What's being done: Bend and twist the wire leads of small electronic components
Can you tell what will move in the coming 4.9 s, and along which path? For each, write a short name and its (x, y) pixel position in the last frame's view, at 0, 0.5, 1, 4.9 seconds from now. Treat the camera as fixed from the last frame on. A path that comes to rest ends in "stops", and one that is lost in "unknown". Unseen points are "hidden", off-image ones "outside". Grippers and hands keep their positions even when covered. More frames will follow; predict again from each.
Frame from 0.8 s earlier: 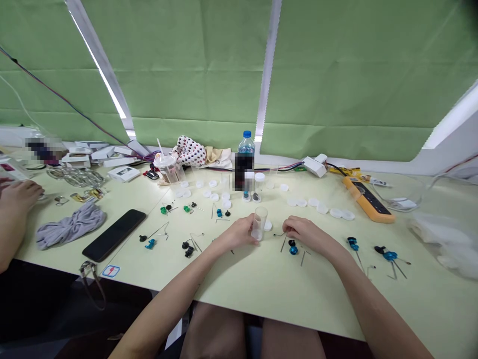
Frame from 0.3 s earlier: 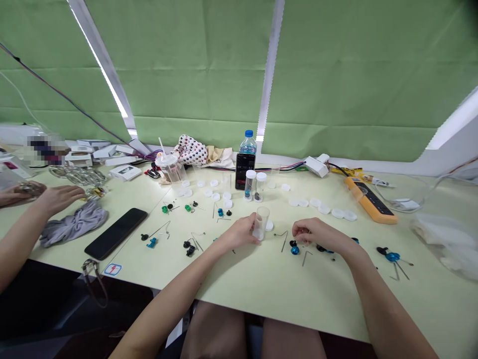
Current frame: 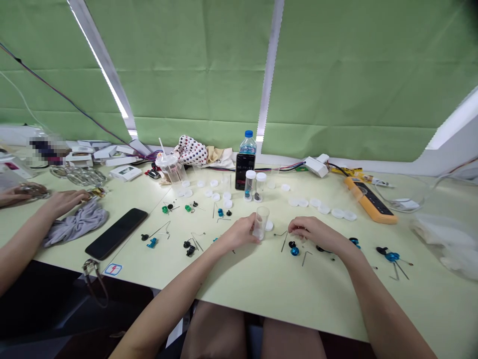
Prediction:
clear plastic tube: (261, 223) (260, 222) (260, 220) (259, 212)

